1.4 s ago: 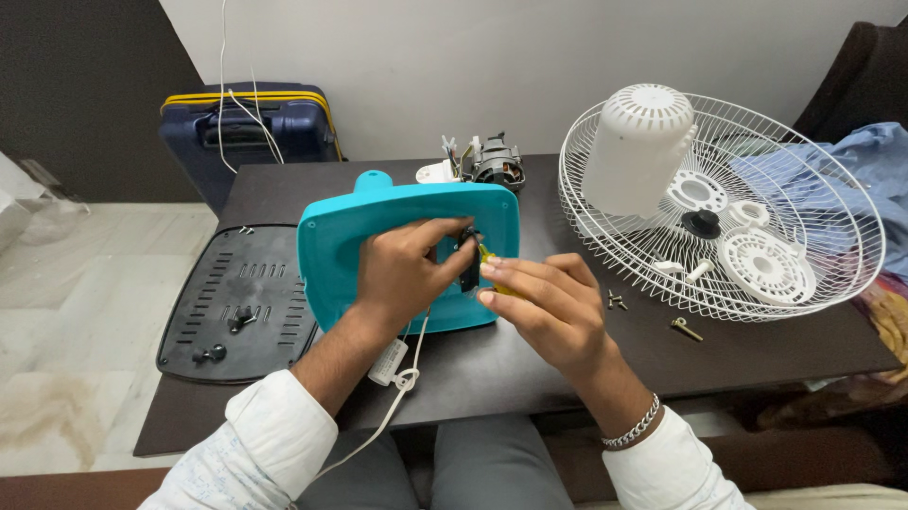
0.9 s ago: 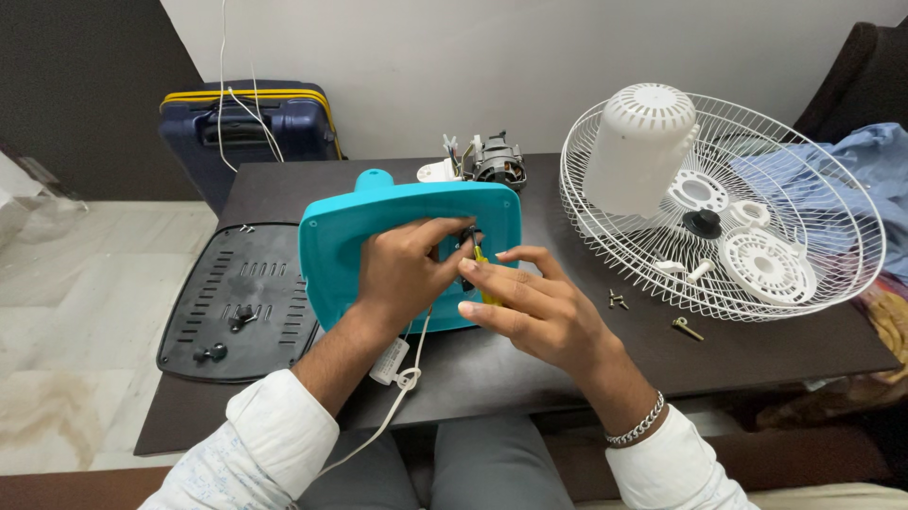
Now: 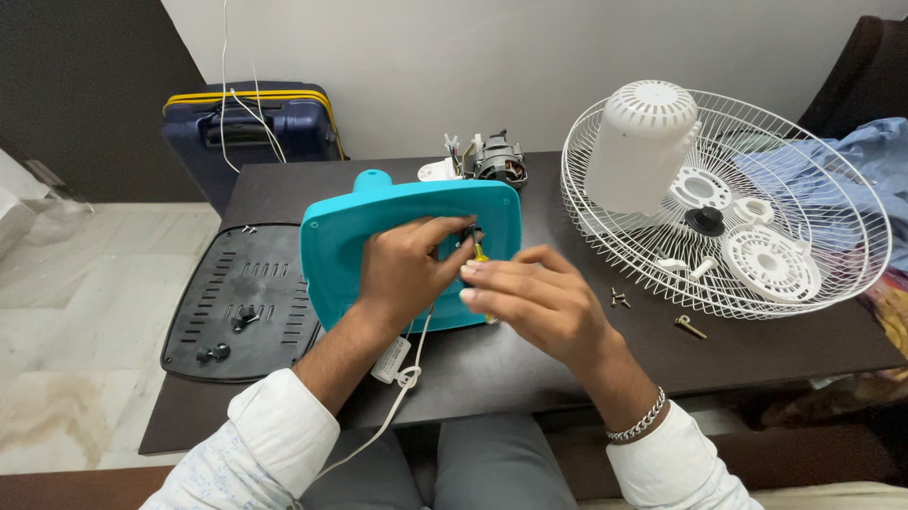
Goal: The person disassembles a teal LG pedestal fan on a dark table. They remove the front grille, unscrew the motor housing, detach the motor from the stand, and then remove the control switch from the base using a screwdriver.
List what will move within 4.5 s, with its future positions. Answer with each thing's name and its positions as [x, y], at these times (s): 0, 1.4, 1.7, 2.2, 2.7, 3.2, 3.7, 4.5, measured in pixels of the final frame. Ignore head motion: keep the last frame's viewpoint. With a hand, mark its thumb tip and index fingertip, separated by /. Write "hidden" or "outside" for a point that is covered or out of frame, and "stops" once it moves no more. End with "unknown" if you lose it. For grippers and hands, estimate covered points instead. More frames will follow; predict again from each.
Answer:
yellow-handled screwdriver: [482, 266] [566, 276] [557, 300] stops
left hand: [475, 239]/[468, 221] [471, 255]/[459, 241] [434, 271]/[420, 271] [228, 294]/[230, 287] [230, 326]/[239, 309] [258, 249]/[258, 235] [278, 235]/[273, 232] [273, 231]/[269, 235]
right hand: [475, 309]/[475, 297] [564, 313]/[568, 302] [554, 335]/[555, 315] [499, 320]/[507, 307] [297, 381]/[312, 365] [325, 383]/[338, 368] [361, 366]/[366, 354] [378, 373]/[384, 358]

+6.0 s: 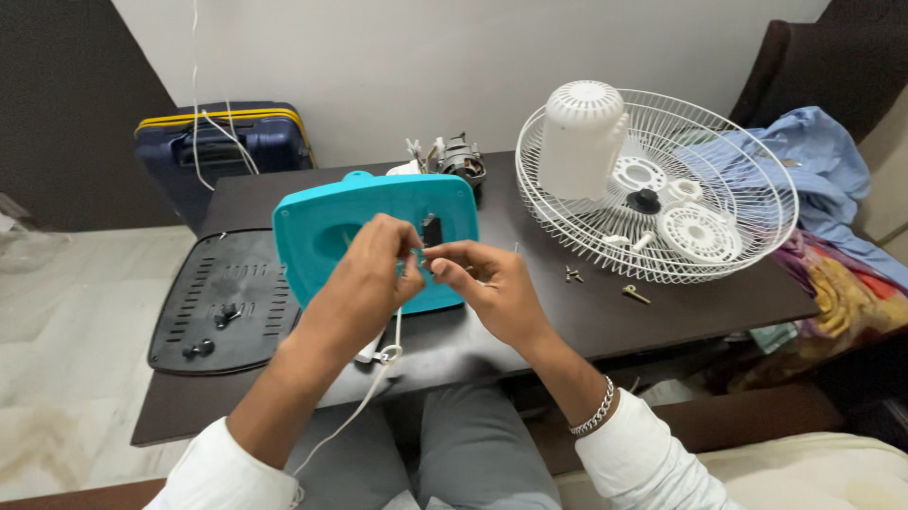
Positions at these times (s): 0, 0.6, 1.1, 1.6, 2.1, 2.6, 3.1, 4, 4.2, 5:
small metal screw: [423, 258] [449, 257] [454, 268] [446, 278] [444, 276] [443, 285] [446, 284] stops
left hand: [421, 265]/[411, 243] [453, 269]/[443, 244] [416, 253]/[408, 228] [429, 281]/[415, 220] [425, 278]/[419, 211] [433, 288]/[433, 207] [437, 281]/[439, 206] [432, 275]/[430, 208] [435, 274]/[433, 205] [436, 279]/[437, 205]
right hand: [440, 268]/[430, 253] [458, 264]/[450, 257] [461, 278]/[459, 264] [453, 289]/[454, 274] [449, 288]/[456, 274] [450, 296]/[453, 283] [452, 296]/[456, 282] [455, 291]/[458, 278] stops

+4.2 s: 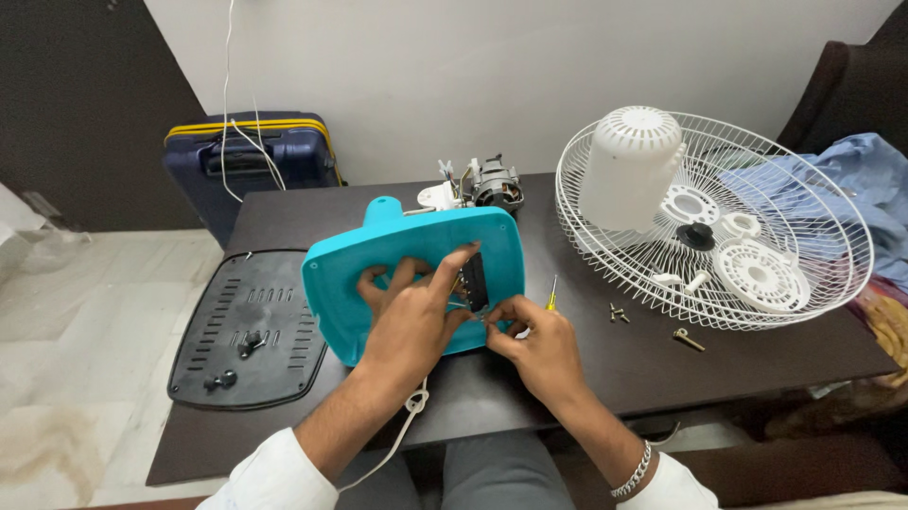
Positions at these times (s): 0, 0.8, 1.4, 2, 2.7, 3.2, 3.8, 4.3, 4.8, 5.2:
left hand: [467, 315]/[471, 243] [469, 320]/[475, 243] [464, 317]/[474, 239] [468, 322]/[470, 240] [456, 311]/[470, 239] [472, 325]/[472, 239] [477, 327]/[472, 241] [471, 326]/[474, 242] [467, 323]/[475, 310] [471, 321]/[470, 317]
right hand: [491, 331]/[494, 317] [486, 331]/[491, 312] [487, 330]/[486, 312] [484, 331]/[487, 316] [480, 327]/[494, 315] [485, 321]/[502, 318] [485, 320]/[505, 322] [477, 317]/[497, 311] [483, 312]/[497, 308] [488, 312]/[503, 314]

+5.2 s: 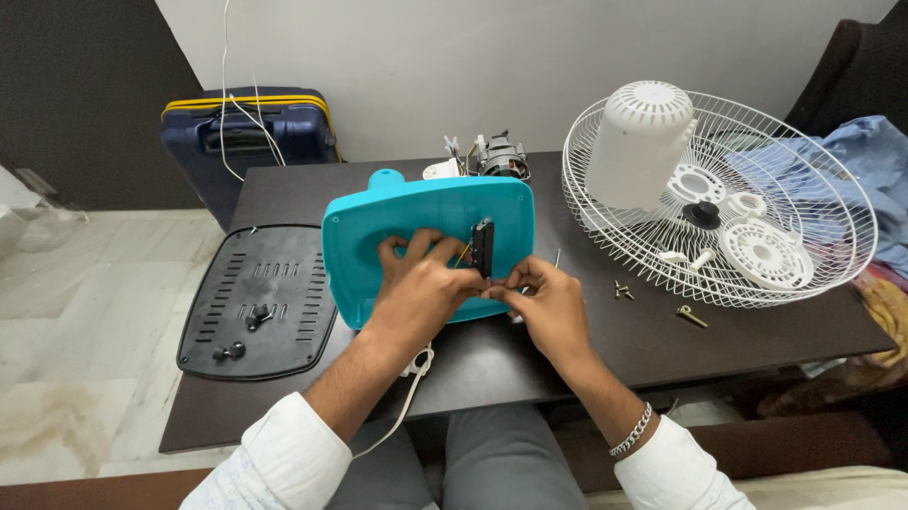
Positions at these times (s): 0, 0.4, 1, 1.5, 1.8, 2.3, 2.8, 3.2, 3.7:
yellow-handled screwdriver: [555, 268] [555, 268] [555, 285] [574, 278] [552, 332] [523, 329] stops
right hand: [496, 287]/[510, 288] [516, 279]/[545, 272] [549, 302]/[558, 282] [564, 282]/[578, 271] [543, 325]/[557, 324] [511, 328]/[529, 331] [506, 331]/[524, 335] [486, 340]/[517, 331] [496, 374]/[523, 331]

